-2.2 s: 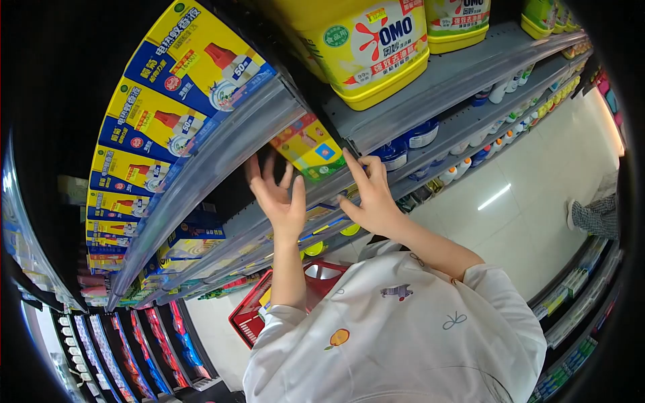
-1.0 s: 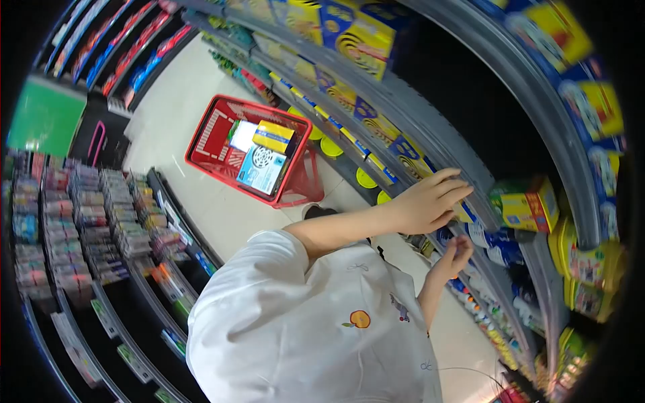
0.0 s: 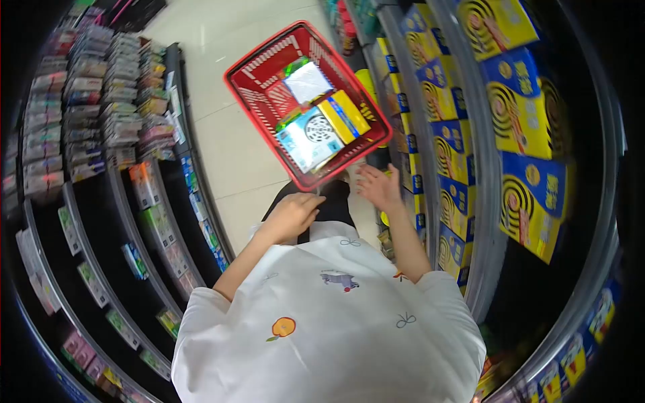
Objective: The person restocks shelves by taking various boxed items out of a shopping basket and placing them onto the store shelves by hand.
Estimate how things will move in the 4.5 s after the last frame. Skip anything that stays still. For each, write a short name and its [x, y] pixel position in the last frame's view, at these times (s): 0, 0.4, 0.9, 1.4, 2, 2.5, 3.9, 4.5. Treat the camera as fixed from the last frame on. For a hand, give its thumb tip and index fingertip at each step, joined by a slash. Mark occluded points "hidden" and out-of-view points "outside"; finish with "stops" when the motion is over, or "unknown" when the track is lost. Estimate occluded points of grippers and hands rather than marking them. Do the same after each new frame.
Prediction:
green and yellow carton with red end: [296, 68] [296, 68] [295, 76] [283, 57] [438, 263] [478, 343] [498, 339] [494, 335]
left hand: [316, 212]/[323, 198] [291, 136]/[296, 126] [285, 82]/[284, 82] [265, 78]/[264, 71] [378, 245]/[392, 228] [472, 338]/[487, 336] [511, 344]/[514, 347] [507, 336]/[519, 342]
right hand: [393, 162]/[359, 166] [361, 107]/[342, 111] [298, 62]/[305, 58] [284, 56]/[297, 45] [413, 316]/[446, 326] [436, 364]/[454, 374] [462, 388]/[475, 375] [494, 361]/[506, 358]

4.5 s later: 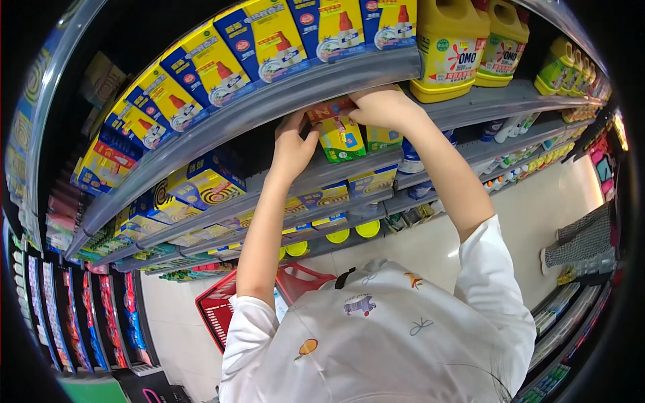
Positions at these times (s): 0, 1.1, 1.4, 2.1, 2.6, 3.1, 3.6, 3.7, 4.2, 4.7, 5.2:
green and yellow carton with red end: [340, 131] [359, 121] [353, 125] [360, 123] stops
yellow repellent kit box with blue stripe: [253, 284] [253, 284] [253, 284] [253, 284] [253, 288] [233, 287] [216, 273] [234, 254] [257, 155] [260, 162] [250, 175]
left hand: [316, 126]/[314, 102] [321, 188]/[296, 162] [298, 291]/[291, 278] [265, 352]/[263, 345] [245, 319]/[238, 313] [230, 318]/[217, 306] [225, 322]/[190, 306] [240, 308]/[200, 291] [256, 203]/[217, 181] [259, 198]/[223, 180] [271, 261]/[258, 250]
right hand: [350, 116]/[348, 95] [351, 117]/[346, 85] [350, 122]/[346, 83] [269, 300]/[255, 287] [260, 280]/[265, 274] [239, 281]/[244, 280] [236, 267]/[228, 250] [261, 253]/[253, 230] [283, 173]/[291, 141] [281, 174]/[292, 142] [274, 236]/[266, 212]

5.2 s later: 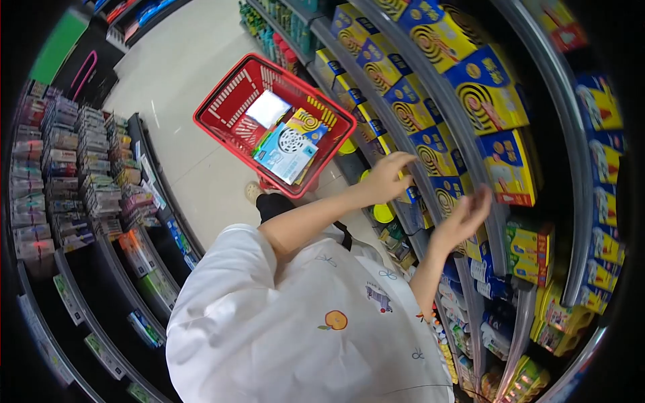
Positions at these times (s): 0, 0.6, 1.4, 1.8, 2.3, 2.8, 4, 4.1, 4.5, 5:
large mosquito coil box with white bottom: [306, 125] [304, 124] [307, 115] [346, 123] [509, 209] [524, 221] [519, 219] [506, 218] [526, 209] hidden
left hand: [408, 177]/[416, 156] [272, 117]/[276, 109] [287, 102]/[286, 90] [309, 136]/[307, 103] [482, 223]/[510, 194] [504, 230]/[531, 206] [497, 214]/[522, 195] [478, 221]/[502, 202] [482, 223]/[501, 209] unknown
right hand: [463, 198]/[487, 188] [307, 136]/[321, 129] [311, 111]/[314, 112] [356, 191]/[397, 156] [477, 298]/[520, 281] [485, 294]/[524, 282] [464, 280]/[507, 284] [454, 283]/[497, 289] [474, 307]/[527, 318] unknown

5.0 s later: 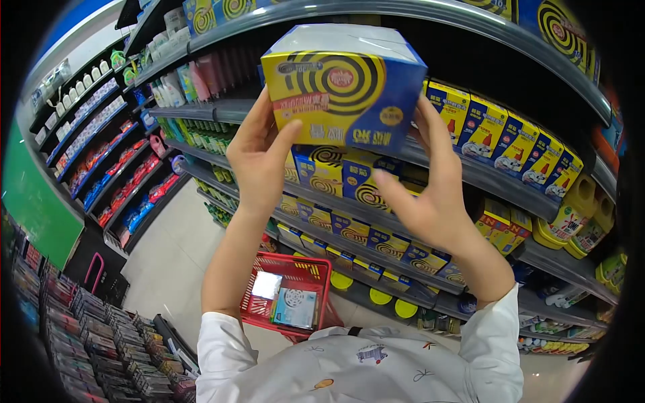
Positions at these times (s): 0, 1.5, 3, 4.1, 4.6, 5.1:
large mosquito coil box with white bottom: [345, 89] [300, 63] hidden hidden hidden hidden
light blue coil holder box: [295, 307] [295, 307] [295, 307] [281, 304] [319, 310] [327, 302]
left hand: [297, 124]/[271, 84] [278, 86]/[261, 62] [251, 215]/[252, 205] [259, 314]/[257, 306] [290, 316]/[289, 309] [298, 314]/[299, 288]
right hand: [382, 174]/[419, 96] [328, 113]/[351, 50] [309, 266]/[309, 240] [299, 303]/[302, 292] [347, 312]/[345, 308] [346, 334]/[361, 320]

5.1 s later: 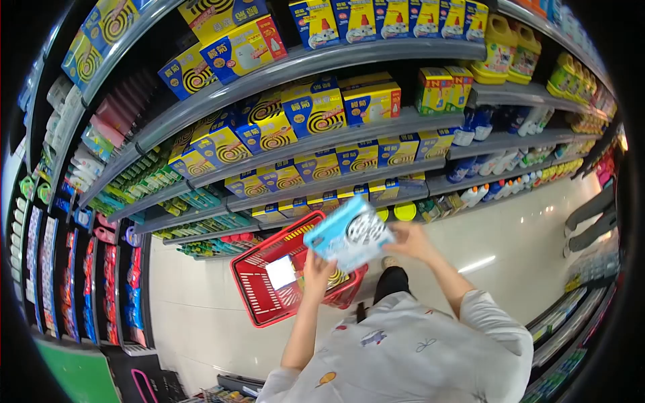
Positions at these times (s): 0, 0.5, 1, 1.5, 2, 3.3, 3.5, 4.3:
light blue coil holder box: [350, 235] [386, 107] [374, 97] stops
left hand: [334, 263]/[317, 241] [357, 131]/[342, 107] [363, 120]/[342, 105] [370, 119]/[343, 105] [364, 195]/[347, 180] [338, 347]/[327, 342] [330, 345]/[318, 337] [322, 300]/[322, 292]
right hand: [386, 248]/[389, 229] [404, 126]/[411, 110] [396, 109]/[405, 93] [391, 115]/[405, 97] [386, 173]/[383, 147] [356, 330]/[356, 328] [354, 331]/[353, 328] [352, 308]/[353, 305]

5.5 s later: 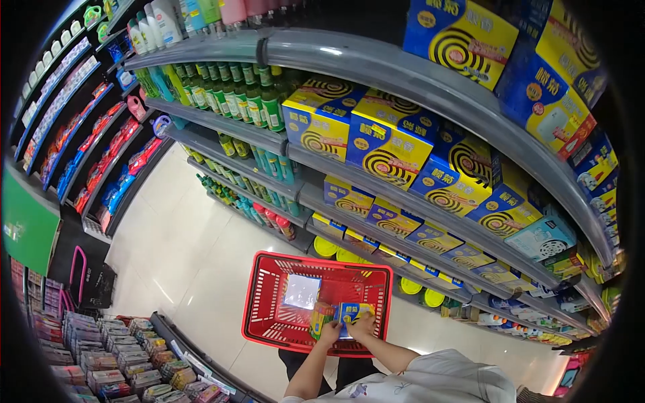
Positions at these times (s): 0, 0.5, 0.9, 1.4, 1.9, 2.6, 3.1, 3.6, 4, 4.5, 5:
flat blue and yellow mosquito coil box: [357, 319] [308, 309] [284, 203] [370, 146] [484, 168] [474, 160] [474, 160] [474, 160] [474, 160] [470, 154] hidden
large blue and yellow mosquito coil box: [321, 118] [321, 118] [321, 118] [321, 118] [321, 118] [321, 118] [324, 110] [343, 111] hidden hidden hidden
large blue and yellow mosquito coil box: [391, 141] [391, 141] [391, 141] [391, 141] [391, 141] [391, 141] [391, 133] [399, 130] hidden hidden hidden
large blue and yellow mosquito coil box: [450, 182] [450, 182] [450, 182] [450, 182] [450, 182] [450, 182] [450, 182] [450, 182] [450, 182] [453, 175] [454, 158]
left hand: [342, 323]/[342, 322] [283, 309]/[287, 302] [239, 215]/[257, 195] [319, 145]/[337, 147] [456, 184]/[448, 143] [345, 146]/[329, 128] [343, 148]/[330, 121] [352, 118]/[352, 95] [359, 117]/[361, 103] [424, 175]/[430, 172] [428, 164]/[437, 151]
right hand: [343, 323]/[369, 312] [322, 320]/[325, 315] [319, 242]/[342, 213] [408, 178]/[423, 164] [499, 197]/[505, 174] [447, 226]/[462, 202] [361, 171]/[375, 149] [370, 138]/[392, 119] [368, 128]/[387, 115] [428, 199]/[447, 187] [434, 165]/[454, 149]

